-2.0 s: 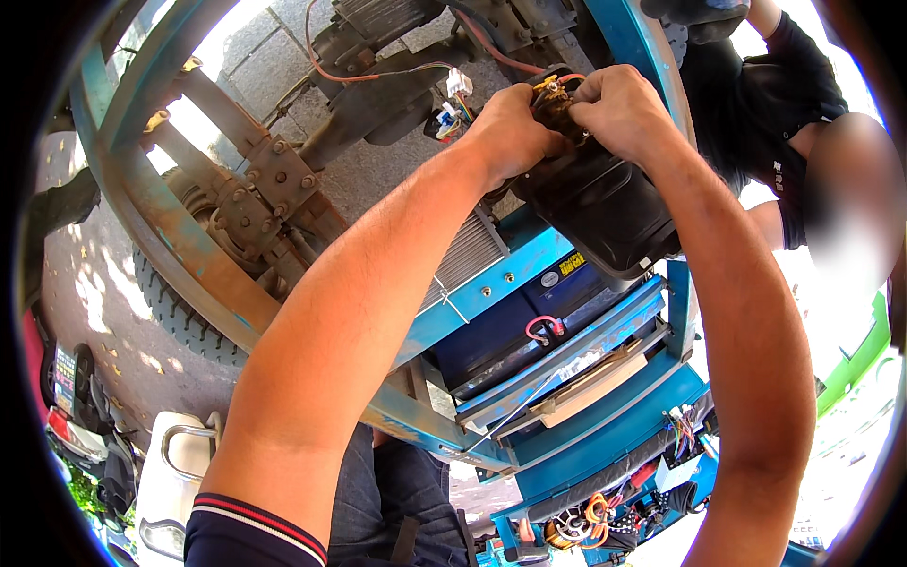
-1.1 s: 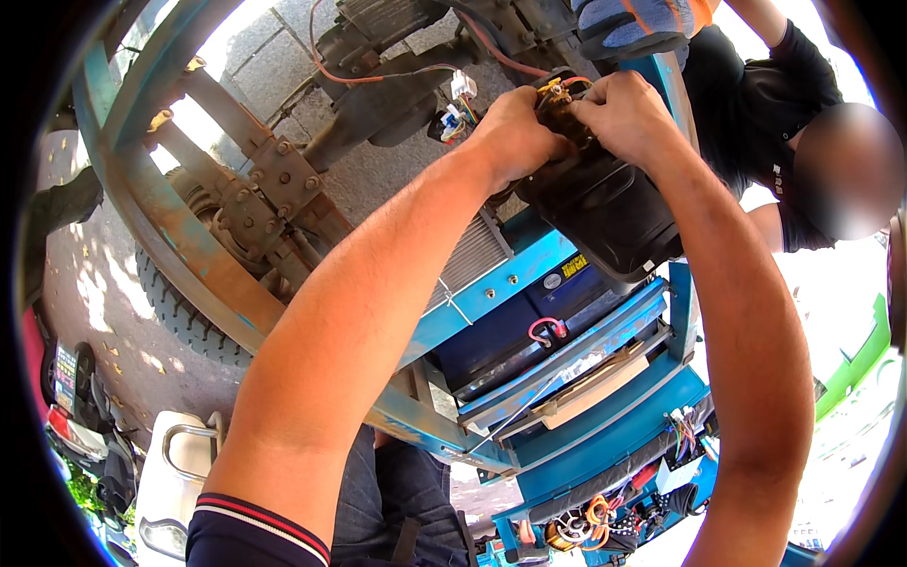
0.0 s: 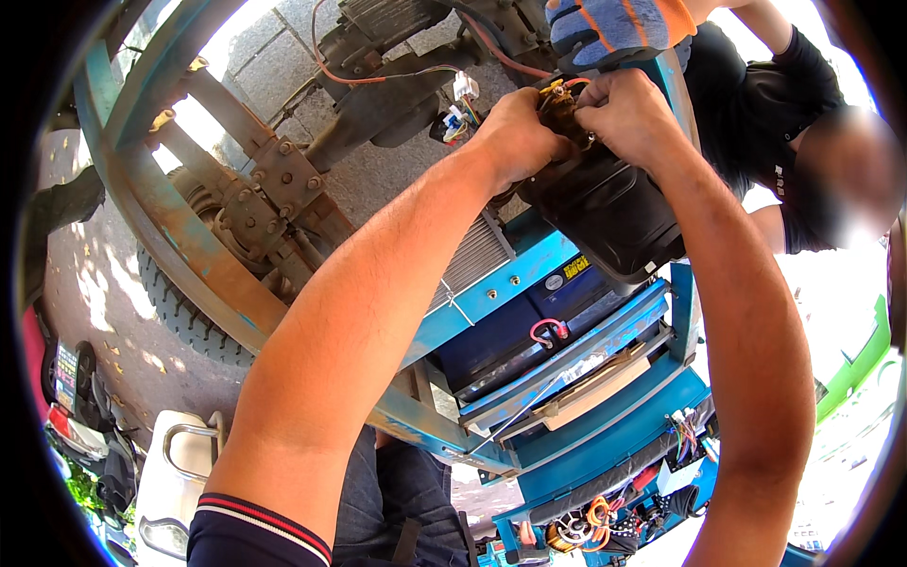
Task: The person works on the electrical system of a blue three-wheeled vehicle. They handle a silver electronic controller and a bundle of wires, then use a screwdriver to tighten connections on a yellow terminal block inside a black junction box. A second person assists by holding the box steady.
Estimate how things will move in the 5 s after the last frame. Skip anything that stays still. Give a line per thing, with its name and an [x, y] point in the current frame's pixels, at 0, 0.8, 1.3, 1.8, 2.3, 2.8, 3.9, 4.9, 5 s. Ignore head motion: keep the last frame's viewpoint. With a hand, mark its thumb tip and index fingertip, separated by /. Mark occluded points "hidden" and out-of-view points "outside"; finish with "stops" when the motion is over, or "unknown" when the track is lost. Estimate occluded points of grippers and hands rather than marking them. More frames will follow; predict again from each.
yellow terminal block with wires: [561, 98] [577, 126] [565, 121] [573, 127] [567, 123] [567, 123] [560, 124] stops
left hand: [577, 152]/[564, 116] [579, 147]/[570, 120] [572, 143]/[567, 117] [575, 147]/[569, 119] [574, 146]/[562, 114] [570, 147]/[557, 113] [563, 149]/[549, 117] stops
right hand: [585, 114]/[591, 109] [532, 285]/[542, 274] [648, 239]/[658, 215] [760, 184]/[760, 172] [677, 285]/[692, 287] [683, 284]/[686, 274] [683, 275]/[683, 274] stops

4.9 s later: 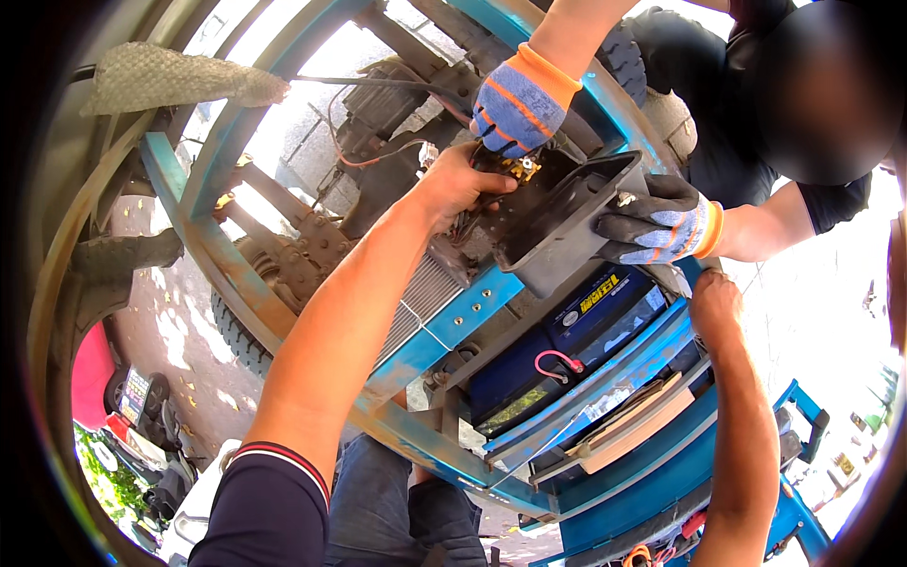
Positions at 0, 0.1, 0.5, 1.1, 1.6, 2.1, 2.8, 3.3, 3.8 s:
right hand: [707, 284]/[711, 284] [706, 284]/[710, 285] [706, 281]/[710, 285] [707, 297]/[715, 286] [671, 344]/[679, 334] [535, 111]/[537, 104] [528, 114]/[519, 114] [567, 100]/[562, 94] [565, 116]/[552, 100]

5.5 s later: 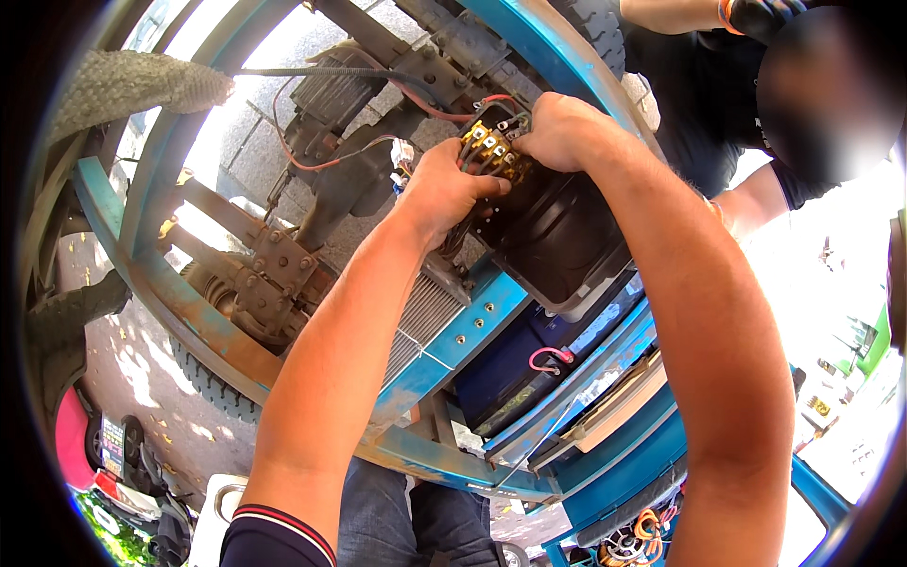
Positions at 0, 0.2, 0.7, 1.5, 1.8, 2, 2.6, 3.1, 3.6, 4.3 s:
yellow terminal block with wires: [496, 149] [498, 147] [494, 147] [486, 149] [487, 149] [492, 150] [500, 150] [505, 152] [484, 147] [447, 140]
red and black cables with ring terminals: [510, 115] [512, 115] [508, 113] [507, 114] [505, 114] [505, 109] [505, 109] [510, 108] [504, 107] [516, 136]
left hand: [509, 185]/[496, 160] [513, 185]/[497, 158] [511, 188]/[497, 159] [497, 189]/[483, 152] [499, 189]/[485, 149] [499, 191]/[486, 148] [505, 192]/[496, 150] [487, 173]/[481, 151] [459, 181]/[455, 163] [423, 176]/[427, 162]
right hand: [522, 143]/[552, 140] [533, 143]/[550, 139] [538, 146]/[547, 149] [547, 146]/[545, 138] [539, 130]/[543, 133] [536, 144]/[521, 136] [545, 164]/[525, 143] [549, 169]/[531, 150] [530, 157]/[514, 140] [534, 115]/[527, 108]

